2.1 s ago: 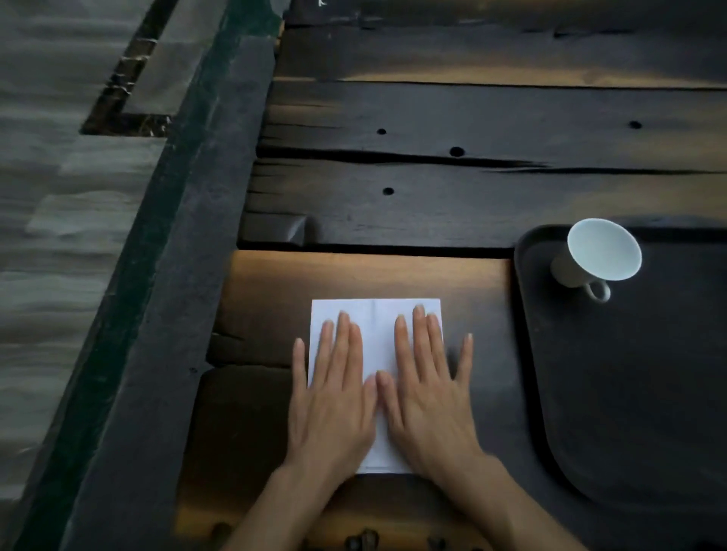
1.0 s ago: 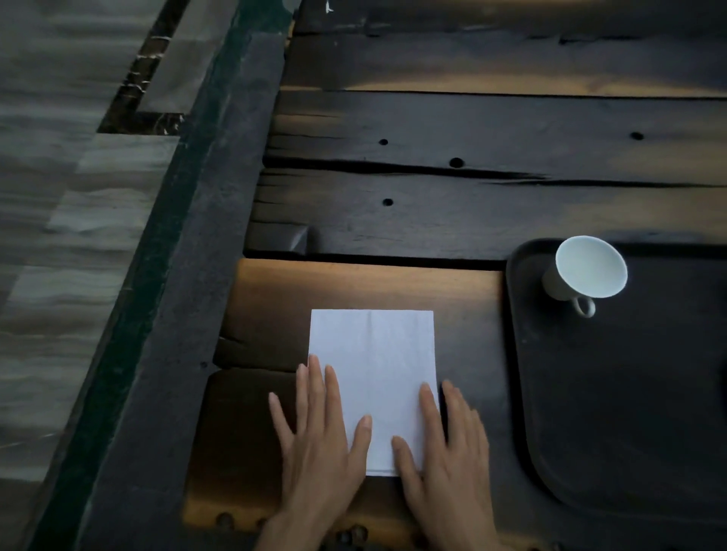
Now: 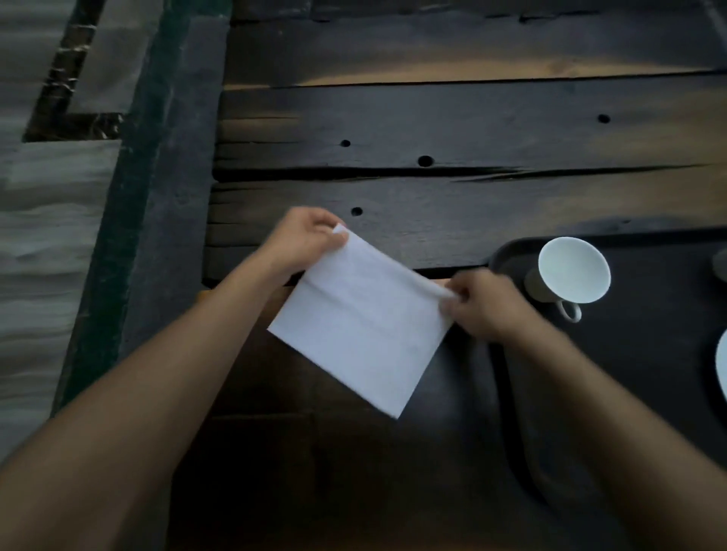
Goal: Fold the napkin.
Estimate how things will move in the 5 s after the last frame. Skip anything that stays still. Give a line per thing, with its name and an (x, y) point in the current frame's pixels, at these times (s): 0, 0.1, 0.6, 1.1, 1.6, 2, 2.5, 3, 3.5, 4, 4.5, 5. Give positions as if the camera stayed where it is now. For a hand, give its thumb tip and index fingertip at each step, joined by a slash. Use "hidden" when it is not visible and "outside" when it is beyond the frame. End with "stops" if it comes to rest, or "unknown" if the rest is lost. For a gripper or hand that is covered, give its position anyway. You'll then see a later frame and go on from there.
white napkin: (363, 318) (366, 279) (362, 300) (365, 355) (372, 351) (373, 298) (372, 303) (376, 322) (378, 322) (382, 320) (375, 320) (376, 321)
left hand: (345, 234)/(346, 230) (328, 203)/(330, 199) (276, 325)/(279, 310) (307, 428)/(305, 404) (305, 288)/(300, 295) (299, 251)/(302, 249) (296, 279)/(305, 265) (313, 371)/(324, 347) (313, 368)/(319, 343) (371, 339)/(365, 287) (362, 330)/(339, 287) (341, 323)/(307, 287)
right hand: (447, 304)/(444, 301) (450, 250)/(444, 248) (455, 322)/(443, 309) (430, 412)/(431, 398) (422, 292)/(429, 275) (418, 240)/(420, 240) (448, 271)/(438, 268) (454, 345)/(442, 335) (448, 352)/(446, 330) (334, 322)/(336, 280) (376, 324)/(392, 279) (389, 320)/(403, 273)

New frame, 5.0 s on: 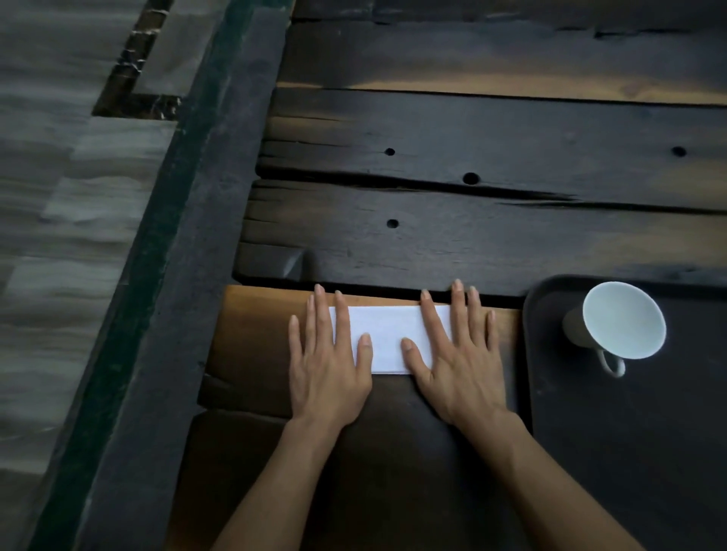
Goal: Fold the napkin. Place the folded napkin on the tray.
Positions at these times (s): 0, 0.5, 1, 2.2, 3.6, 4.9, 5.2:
white napkin: (398, 339) (406, 339) (404, 339) (406, 351) (690, 505) (646, 476) (650, 479)
left hand: (361, 337)/(333, 295) (366, 346)/(359, 302) (363, 340)/(341, 296) (314, 334)/(328, 324) outside/(594, 486) (578, 508)/(552, 484) (580, 511)/(557, 491)
right hand: (411, 341)/(432, 294) (350, 354)/(369, 303) (424, 339)/(456, 294) (500, 379)/(483, 369) outside outside outside

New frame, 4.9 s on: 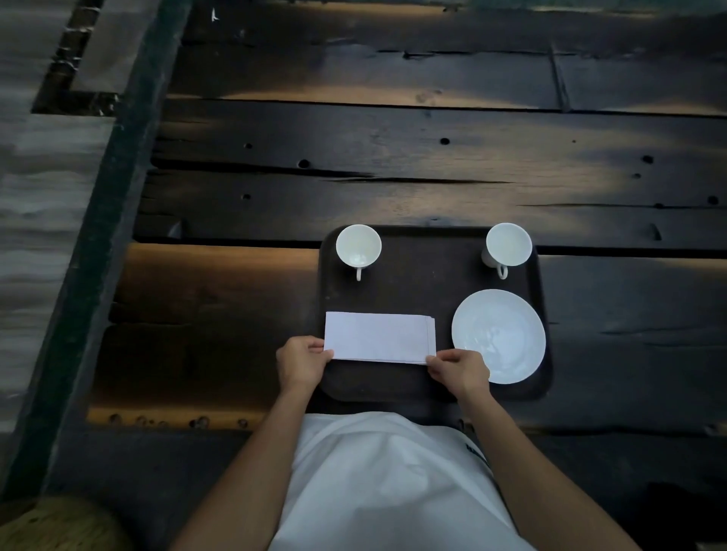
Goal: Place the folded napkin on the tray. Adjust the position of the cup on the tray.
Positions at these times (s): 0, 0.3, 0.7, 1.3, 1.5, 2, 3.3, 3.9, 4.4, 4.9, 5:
white cup: (359, 248) (359, 248) (359, 248) (359, 248) (359, 248) (360, 248) (397, 249) (406, 249) stops
left hand: (331, 354)/(324, 345) (332, 355)/(325, 349) (331, 355)/(325, 350) (334, 329)/(328, 321) (328, 289)/(326, 279) (334, 260)/(336, 246) (375, 259)/(376, 245) (392, 258)/(389, 247) (392, 257)/(387, 246) (380, 265)/(374, 256) (378, 270)/(375, 262)
right hand: (430, 360)/(431, 362) (431, 358)/(433, 361) (432, 358)/(433, 364) (427, 348)/(428, 341) (395, 312)/(410, 278) (360, 275)/(386, 224) (397, 274)/(412, 235) (404, 268)/(420, 236) (404, 269)/(422, 234) (412, 290)/(448, 243) (414, 293)/(452, 247)

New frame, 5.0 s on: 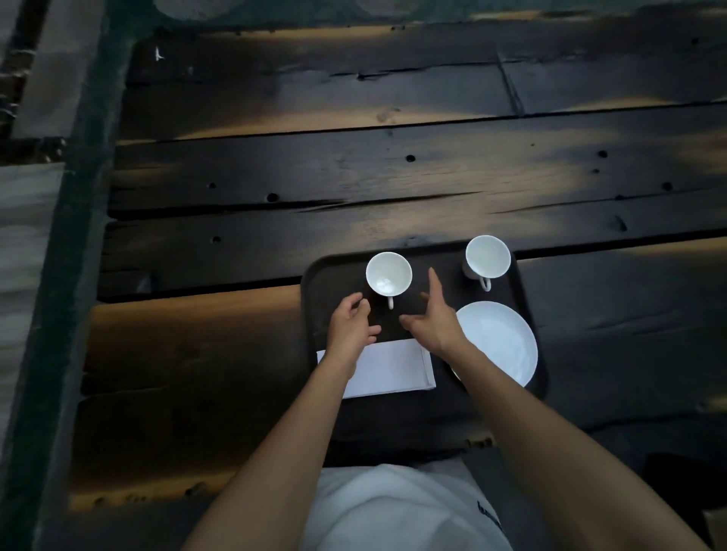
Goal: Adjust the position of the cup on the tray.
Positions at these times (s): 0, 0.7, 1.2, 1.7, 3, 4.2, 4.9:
white cup: (486, 259) (486, 259) (486, 257) (486, 258) (444, 271) stops
left hand: (363, 302)/(358, 292) (393, 310)/(377, 307) (474, 274)/(465, 270) (488, 274)/(475, 259) (426, 299)/(432, 303) (394, 308)/(389, 304) (395, 308)/(384, 306)
right hand: (402, 319)/(433, 268) (499, 288)/(531, 247) (492, 283)/(503, 238) (492, 284)/(499, 239) (448, 297)/(463, 249) (444, 296)/(460, 250) (439, 296)/(463, 247)

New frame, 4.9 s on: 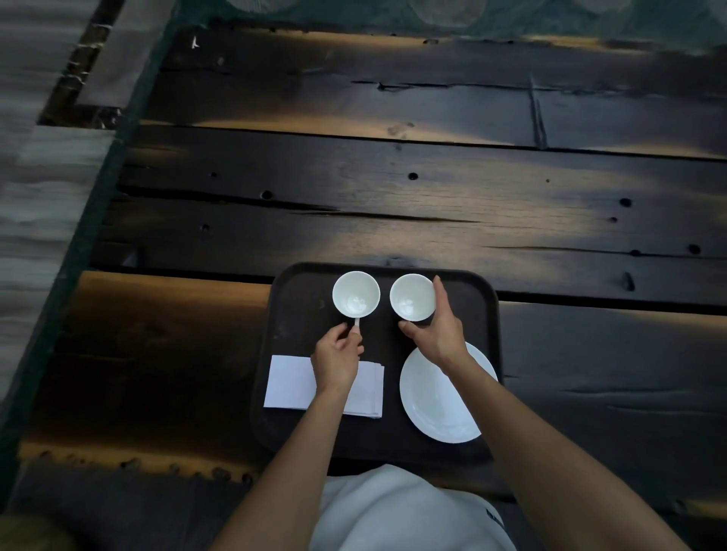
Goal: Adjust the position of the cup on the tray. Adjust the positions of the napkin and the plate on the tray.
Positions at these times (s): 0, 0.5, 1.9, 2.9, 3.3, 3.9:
left hand: (354, 328)/(347, 323) (281, 378)/(281, 354) (286, 361)/(287, 347) (413, 379)/(408, 372) (401, 370)/(401, 374) (394, 383)/(396, 389)
right hand: (402, 324)/(438, 278) (387, 383)/(396, 371) (382, 408)/(390, 430) (508, 393)/(506, 398) (495, 385)/(493, 365) (489, 369)/(480, 365)

